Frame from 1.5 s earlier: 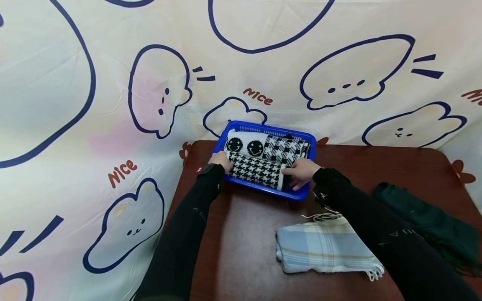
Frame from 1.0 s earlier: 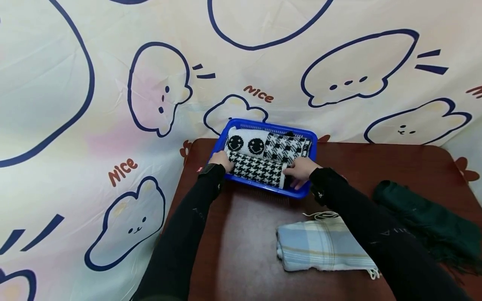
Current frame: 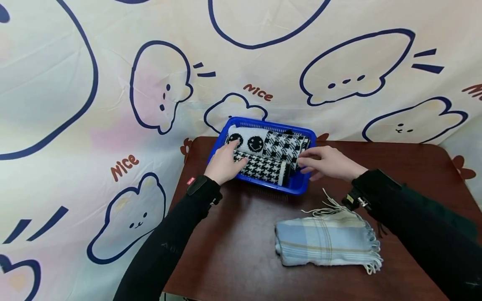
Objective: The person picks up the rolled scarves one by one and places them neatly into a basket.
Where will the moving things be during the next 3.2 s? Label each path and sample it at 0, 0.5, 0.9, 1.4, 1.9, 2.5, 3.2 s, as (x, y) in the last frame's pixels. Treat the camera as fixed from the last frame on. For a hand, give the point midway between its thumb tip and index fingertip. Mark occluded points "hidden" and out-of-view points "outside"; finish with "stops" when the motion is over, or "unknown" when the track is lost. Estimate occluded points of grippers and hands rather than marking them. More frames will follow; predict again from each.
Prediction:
left hand: (251, 149) (258, 157) (262, 174) (270, 195) (279, 211) (284, 223) (285, 228)
right hand: (305, 160) (321, 164) (336, 175) (354, 187) (365, 202) (371, 215) (378, 228)

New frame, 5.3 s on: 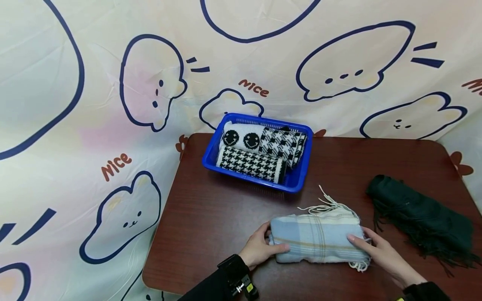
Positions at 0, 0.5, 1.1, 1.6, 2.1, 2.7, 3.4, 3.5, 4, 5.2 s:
light blue plaid rolled scarf: (318, 237) (313, 238) (304, 237) (298, 234) (293, 227) (282, 209) (262, 187) (259, 185) (251, 173) (249, 150)
left hand: (290, 233) (288, 233) (279, 231) (272, 228) (266, 223) (254, 205) (234, 187) (231, 184) (223, 172) (223, 140)
right hand: (363, 229) (358, 228) (349, 228) (345, 225) (343, 219) (334, 199) (311, 173) (308, 170) (298, 159) (290, 142)

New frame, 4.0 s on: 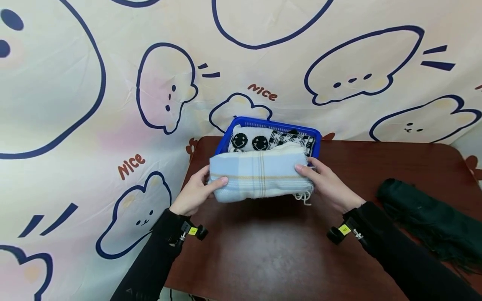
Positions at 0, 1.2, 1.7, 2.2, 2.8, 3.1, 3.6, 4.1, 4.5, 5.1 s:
light blue plaid rolled scarf: (260, 174) (258, 151) (262, 145) (267, 139) (268, 136) stops
left hand: (232, 172) (232, 142) (238, 134) (242, 127) (245, 124) (246, 120) (247, 122) stops
right hand: (307, 161) (298, 144) (302, 139) (305, 135) (307, 134) (308, 134) stops

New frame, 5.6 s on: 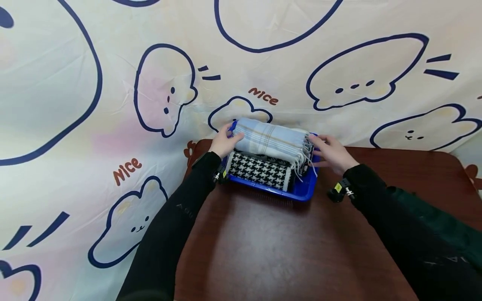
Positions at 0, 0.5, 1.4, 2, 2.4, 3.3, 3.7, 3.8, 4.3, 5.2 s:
left hand: (245, 128) (256, 130) (296, 141) (318, 148) (336, 155) (365, 175) (369, 180) (369, 181) (375, 184) (393, 192)
right hand: (323, 134) (333, 131) (366, 149) (388, 165) (405, 174) (432, 190) (444, 195) (447, 197) (472, 206) outside

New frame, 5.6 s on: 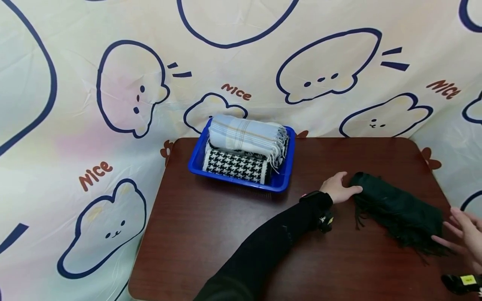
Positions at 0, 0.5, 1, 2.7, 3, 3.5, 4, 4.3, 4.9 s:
dark green rolled scarf: (397, 208) (397, 209) (398, 209) (387, 207) (383, 205) (373, 201) (364, 195) (363, 189) (352, 181)
left hand: (361, 181) (365, 183) (369, 189) (360, 186) (357, 186) (349, 184) (341, 179) (342, 175) (329, 168)
right hand: (466, 208) (467, 214) (457, 221) (432, 216) (429, 215) (416, 213) (408, 207) (405, 201) (392, 192)

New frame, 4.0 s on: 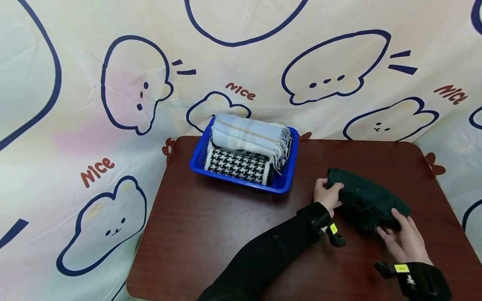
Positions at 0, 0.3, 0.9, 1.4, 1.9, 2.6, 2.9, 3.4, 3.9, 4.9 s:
dark green rolled scarf: (368, 199) (367, 193) (356, 185) (336, 180) (313, 176) (281, 173) (270, 173) (253, 172) (244, 170) (240, 163)
left hand: (345, 182) (345, 178) (333, 171) (312, 167) (290, 165) (259, 167) (248, 167) (232, 169) (223, 166) (220, 154)
right hand: (411, 212) (408, 206) (395, 197) (373, 189) (348, 182) (317, 175) (306, 174) (288, 172) (282, 169) (280, 162)

